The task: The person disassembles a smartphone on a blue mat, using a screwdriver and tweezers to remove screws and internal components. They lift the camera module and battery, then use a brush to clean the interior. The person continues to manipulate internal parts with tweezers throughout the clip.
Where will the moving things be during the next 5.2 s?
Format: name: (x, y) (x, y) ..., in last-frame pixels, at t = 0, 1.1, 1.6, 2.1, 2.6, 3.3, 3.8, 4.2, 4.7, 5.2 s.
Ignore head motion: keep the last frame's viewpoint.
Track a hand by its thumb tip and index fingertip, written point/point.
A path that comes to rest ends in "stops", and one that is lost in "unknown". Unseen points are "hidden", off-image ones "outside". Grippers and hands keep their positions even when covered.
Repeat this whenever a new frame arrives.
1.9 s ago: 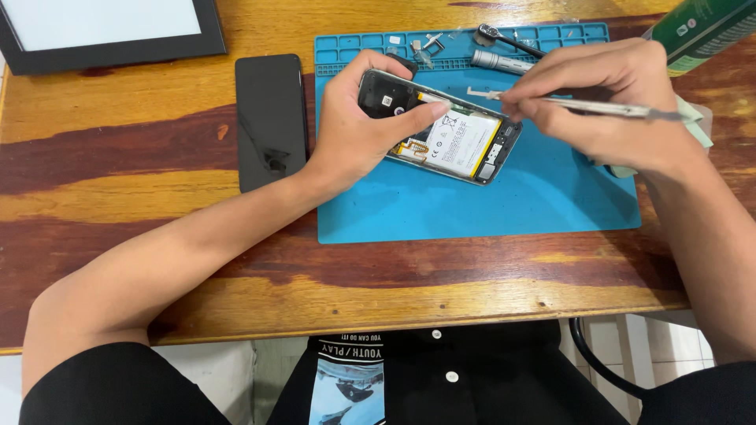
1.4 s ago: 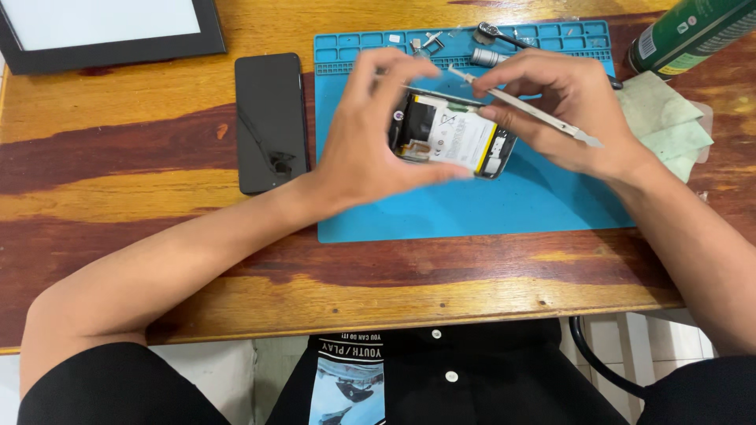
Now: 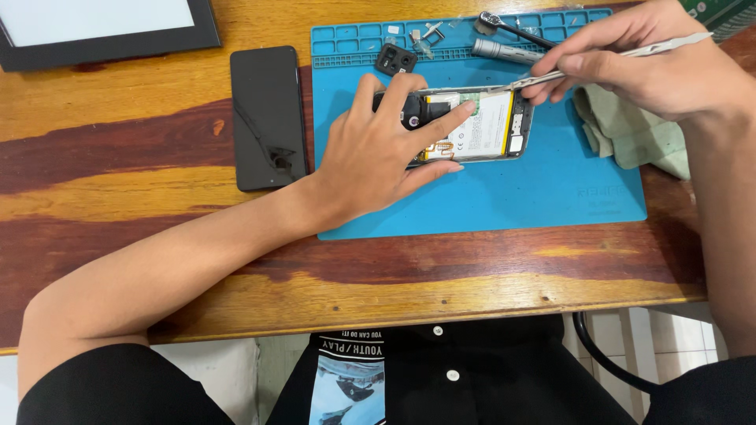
thin metal pry tool: (602, 63) (567, 75) (560, 78) (535, 85) (543, 82) (518, 94) (522, 92) (515, 95) (514, 96) (540, 83)
left hand: (454, 170)/(472, 112) (452, 171)/(472, 113) (452, 171)/(469, 113) (448, 171)/(464, 114) (449, 168)/(467, 115) (451, 170)/(455, 123) (454, 173)/(458, 124) (454, 174)/(454, 126) (456, 174)/(457, 126) (455, 173)/(460, 117)
right hand: (566, 57)/(543, 67) (534, 68)/(512, 73) (529, 66)/(505, 72) (508, 71)/(486, 75) (510, 67)/(489, 73) (494, 78)/(471, 83) (494, 72)/(472, 75) (487, 76)/(466, 79) (487, 79)/(464, 82) (511, 62)/(487, 62)

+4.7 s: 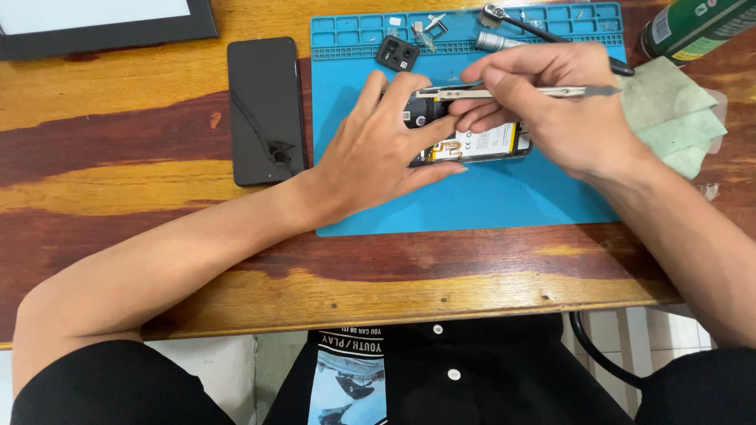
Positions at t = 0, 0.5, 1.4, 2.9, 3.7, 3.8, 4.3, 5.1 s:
opened smartphone with exposed battery: (452, 125) (463, 122) (447, 125) (453, 114) (404, 101) (404, 100) (403, 105) (409, 113)
thin metal pry tool: (517, 92) (545, 80) (561, 112) (504, 107) (464, 117) (465, 121) (467, 130) (459, 119)
left hand: (457, 172)/(459, 123) (456, 170)/(462, 114) (441, 131)/(416, 101) (414, 108)/(367, 87) (410, 67)/(417, 54) (410, 66)/(418, 61) (409, 68)/(414, 60) (420, 74)/(425, 72)
right hand: (490, 75)/(467, 78) (515, 58)/(491, 57) (517, 109)/(491, 86) (471, 162)/(473, 68) (464, 124)/(450, 100) (459, 128)/(446, 104) (459, 133)/(447, 108) (458, 139)/(445, 105)

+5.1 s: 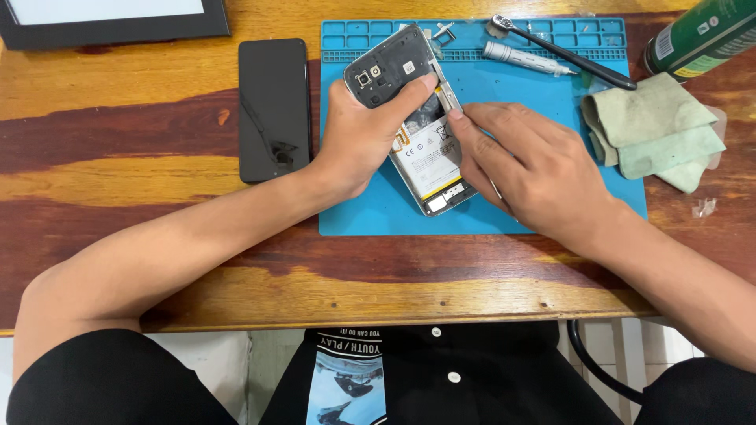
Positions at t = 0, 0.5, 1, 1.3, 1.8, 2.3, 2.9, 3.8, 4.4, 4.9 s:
opened smartphone with exposed battery: (417, 120) (417, 125) (419, 137) (417, 150) (416, 167) (414, 177) (412, 178) (414, 179) (412, 180) (409, 175)
thin metal pry tool: (467, 128) (467, 132) (473, 132) (488, 124) (544, 129) (542, 139) (552, 139) (535, 143) (554, 140) (530, 139)
left hand: (429, 82)/(433, 80) (431, 84)/(436, 79) (439, 100)/(444, 96) (443, 115)/(446, 111) (450, 141)/(448, 136) (451, 159)/(448, 148) (449, 161)/(444, 152) (454, 161)/(453, 147) (450, 160)/(448, 151) (446, 155)/(444, 148)
right hand: (465, 148)/(453, 114) (464, 148)/(456, 114) (468, 145)/(460, 107) (485, 140)/(470, 108) (527, 138)/(504, 112) (527, 150)/(505, 130) (535, 152)/(513, 133) (525, 157)/(500, 139) (538, 154)/(515, 134) (521, 149)/(496, 129)

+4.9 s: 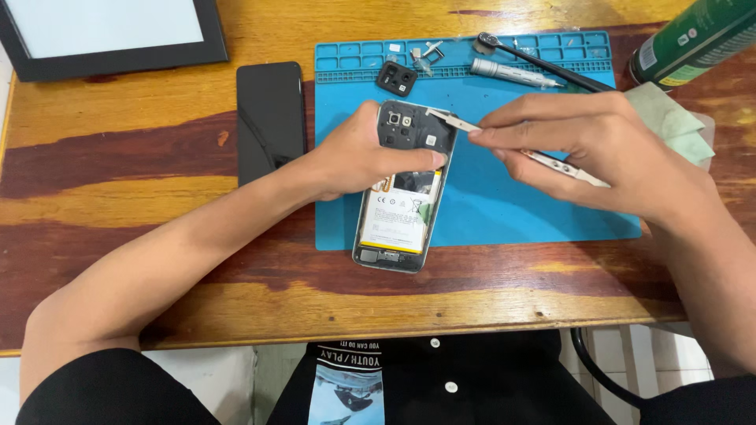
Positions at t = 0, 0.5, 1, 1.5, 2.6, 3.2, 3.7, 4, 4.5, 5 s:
opened smartphone with exposed battery: (403, 185) (424, 135) (428, 95) (476, 150) (359, 65) (369, 77) (362, 80) (367, 82) (380, 95) (392, 97)
thin metal pry tool: (517, 148) (544, 126) (537, 90) (575, 67) (476, 153) (467, 147) (460, 148) (455, 144) (459, 153) (500, 121)
left hand: (438, 165)/(436, 158) (417, 105)/(425, 104) (392, 79)/(411, 77) (443, 143)/(459, 146) (397, 84)/(385, 41) (402, 87)/(397, 31) (396, 79)/(393, 39) (399, 83)/(398, 47) (415, 102)/(418, 64) (409, 89)/(428, 68)
right hand: (509, 158)/(484, 139) (521, 130)/(513, 109) (508, 96)/(498, 82) (533, 58)/(523, 50) (469, 158)/(464, 143) (465, 157)/(451, 135) (463, 159)/(451, 142) (459, 157)/(445, 138) (455, 157)/(442, 130) (494, 119)/(482, 93)

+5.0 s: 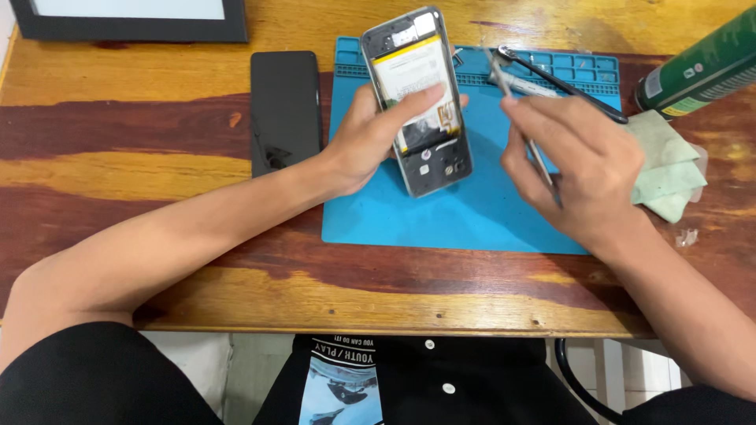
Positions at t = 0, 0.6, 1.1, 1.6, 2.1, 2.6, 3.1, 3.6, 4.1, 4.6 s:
opened smartphone with exposed battery: (417, 102) (405, 100) (427, 116) (428, 135) (419, 165) (424, 170) (423, 168) (424, 169) (420, 168) (419, 165)
thin metal pry tool: (524, 132) (464, 128) (467, 118) (478, 101) (595, 79) (582, 111) (574, 136) (553, 159) (504, 178) (509, 157)
left hand: (436, 94)/(453, 77) (428, 91)/(435, 66) (438, 118)/(450, 99) (447, 137)/(463, 107) (441, 101)/(475, 98) (443, 107)/(475, 106) (427, 93)/(471, 98) (431, 92)/(475, 98) (426, 92)/(469, 98) (423, 87)/(467, 96)
right hand: (517, 130)/(512, 104) (479, 162)/(465, 125) (484, 156)/(465, 118) (490, 140)/(477, 104) (599, 68)/(587, 81) (574, 108)/(565, 71) (533, 119)/(525, 111) (510, 141)/(505, 126) (488, 163)/(484, 138) (494, 158)/(491, 129)

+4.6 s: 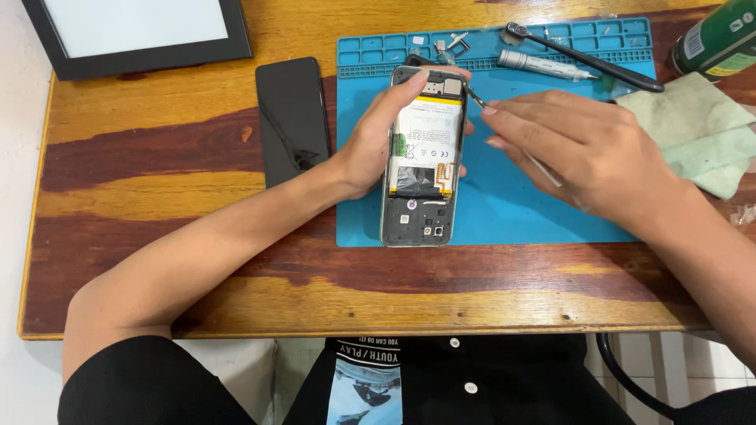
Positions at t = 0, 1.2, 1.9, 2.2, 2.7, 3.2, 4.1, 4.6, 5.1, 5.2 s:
thin metal pry tool: (514, 139) (587, 89) (568, 53) (574, 52) (565, 65) (557, 78) (672, 99) (634, 110) (608, 122) (597, 127)
silver precision screwdriver: (546, 66) (546, 66) (546, 66) (546, 66) (546, 66) (519, 52) (527, 74) (523, 82) (539, 82) (545, 78)
left hand: (416, 74)/(470, 76) (422, 80)/(474, 84) (428, 80)/(479, 88) (425, 81)/(474, 88) (412, 63)/(481, 96) (416, 69)/(482, 102) (415, 67)/(479, 94) stops
right hand: (498, 142)/(489, 112) (535, 75)/(521, 85) (566, 29)/(528, 62) (577, 36)/(544, 70) (589, 37)/(587, 30) (541, 77)/(518, 30) (563, 75)/(626, 41) (537, 93)/(614, 55) (527, 91)/(605, 52) (535, 85)/(609, 52)

